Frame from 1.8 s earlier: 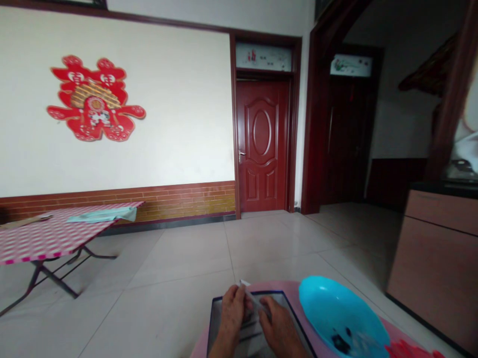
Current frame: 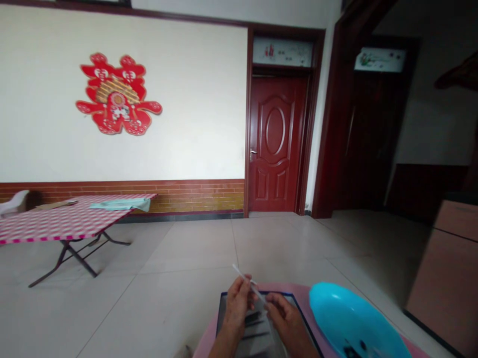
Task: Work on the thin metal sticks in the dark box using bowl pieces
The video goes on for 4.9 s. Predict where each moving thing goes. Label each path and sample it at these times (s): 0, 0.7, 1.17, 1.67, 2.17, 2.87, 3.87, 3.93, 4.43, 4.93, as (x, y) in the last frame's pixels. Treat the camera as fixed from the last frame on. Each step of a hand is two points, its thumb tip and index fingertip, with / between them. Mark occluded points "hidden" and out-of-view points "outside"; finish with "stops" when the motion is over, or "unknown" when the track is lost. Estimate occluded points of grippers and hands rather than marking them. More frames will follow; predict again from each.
translucent pen barrel: (250, 284) (268, 317) (269, 315) (274, 309) (274, 306) (266, 305) (249, 283) (245, 281) (241, 299) (248, 296)
left hand: (251, 279)/(252, 279) (267, 298)/(265, 303) (264, 295)/(264, 303) (275, 301)/(278, 305) (278, 311)/(279, 321) (270, 302)/(270, 320) (251, 286)/(255, 286) (247, 282)/(250, 285) (239, 272)/(241, 274) (243, 277)/(240, 274)
right hand: (266, 302)/(262, 302) (265, 300)/(260, 317) (266, 303)/(263, 322) (274, 296)/(267, 292) (280, 292)/(272, 288) (273, 295)/(268, 295) (263, 311)/(258, 311) (261, 321)/(254, 322) (260, 328)/(251, 327) (272, 297)/(274, 276)

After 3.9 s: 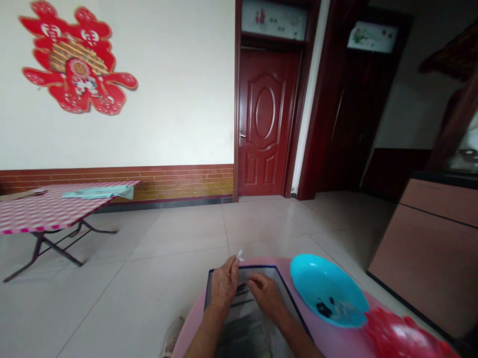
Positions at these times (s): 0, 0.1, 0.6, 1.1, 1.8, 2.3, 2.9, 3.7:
translucent pen barrel: (237, 260) (233, 258) (229, 274) (235, 271) (236, 263) (236, 261) (245, 268) (249, 268)
thin dark pen refill: hidden hidden hidden (258, 260) (264, 260) (269, 261) (264, 262) (257, 264)
left hand: (238, 262)/(242, 262) (234, 259)/(238, 261) (227, 250)/(229, 252) (231, 255)/(228, 252) (228, 256)/(225, 256) (229, 255)/(226, 257) (236, 255)/(233, 253) (257, 276)/(255, 263)
right hand: (250, 282)/(245, 283) (247, 291)/(241, 292) (246, 296)/(238, 296) (258, 270)/(261, 252) unknown

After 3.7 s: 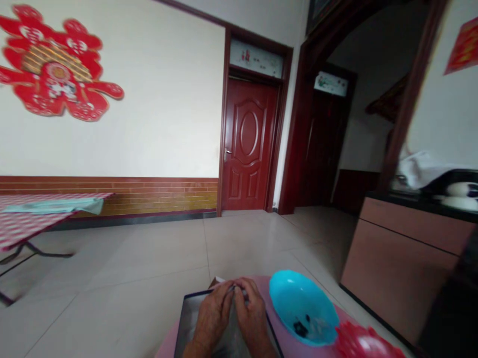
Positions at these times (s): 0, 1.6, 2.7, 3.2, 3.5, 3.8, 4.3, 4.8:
left hand: (235, 298)/(233, 284) (226, 288)/(231, 284) (228, 292)/(234, 291) (232, 298)/(237, 299) stops
right hand: (241, 288)/(235, 285) (240, 276)/(239, 271) (233, 290)/(231, 286) (235, 285)/(234, 297) (235, 289)/(233, 295) (234, 293)/(235, 293) (235, 289)/(234, 296) (237, 289)/(235, 303)

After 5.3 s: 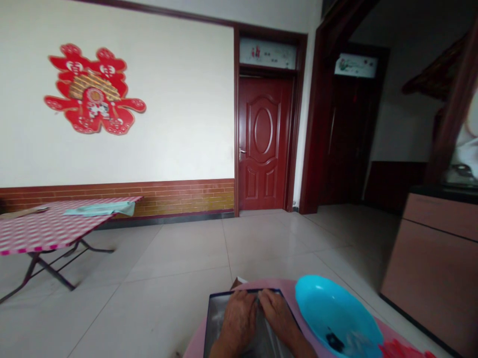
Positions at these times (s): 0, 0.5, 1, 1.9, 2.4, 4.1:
translucent pen barrel: hidden hidden (241, 284) (224, 279) hidden hidden
left hand: (252, 304)/(260, 301) (256, 301)/(261, 302) (240, 285)/(238, 279) (224, 280)/(224, 270) (237, 301)/(239, 301) unknown
right hand: (262, 293)/(257, 305) (259, 288)/(257, 305) (244, 303)/(240, 297) outside (265, 315)/(258, 316) (270, 320)/(266, 317)

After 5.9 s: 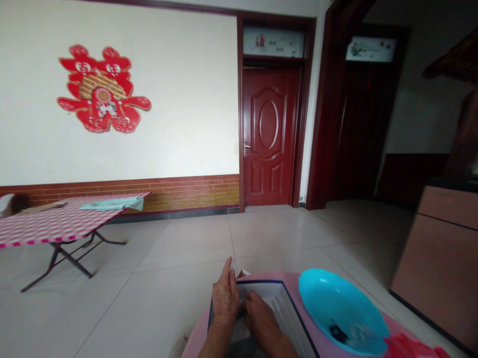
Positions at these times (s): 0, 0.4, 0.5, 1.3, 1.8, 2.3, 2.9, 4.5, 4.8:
translucent pen barrel: hidden (229, 270) (235, 269) (254, 283) (250, 279) (253, 282) (251, 279) stops
thin dark pen refill: hidden (248, 291) (249, 276) (272, 268) (266, 266) (266, 277) (258, 280) hidden hidden
left hand: (231, 272)/(230, 259) (229, 272)/(229, 262) (233, 273)/(234, 262) (255, 286)/(262, 277) (253, 284)/(261, 276) (255, 287)/(259, 277) (247, 284)/(253, 272) (255, 279)/(258, 276) (253, 280)/(258, 276)

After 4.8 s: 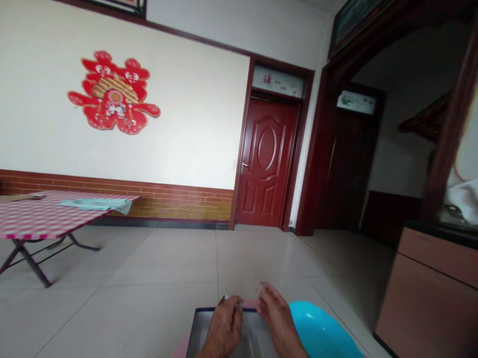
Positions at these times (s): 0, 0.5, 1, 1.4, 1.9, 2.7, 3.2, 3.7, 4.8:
translucent pen barrel: (237, 305) (239, 306) (237, 308) (244, 308) (245, 311) (244, 309) (243, 308) (243, 309) (241, 305)
clear pen cap: (260, 290) (247, 299) (245, 300) (252, 300) hidden hidden hidden hidden hidden
left hand: (241, 307)/(245, 302) (243, 308)/(248, 303) (241, 307)/(244, 309) (243, 308)/(247, 311) (248, 310)/(252, 314) (246, 312)/(251, 304) (244, 311)/(248, 307) (244, 312)/(248, 309) (243, 307)/(250, 301)
right hand: (264, 289)/(262, 284) (251, 299)/(250, 292) (249, 299)/(249, 293) (251, 298)/(252, 293) (302, 312)/(297, 307) outside outside unknown

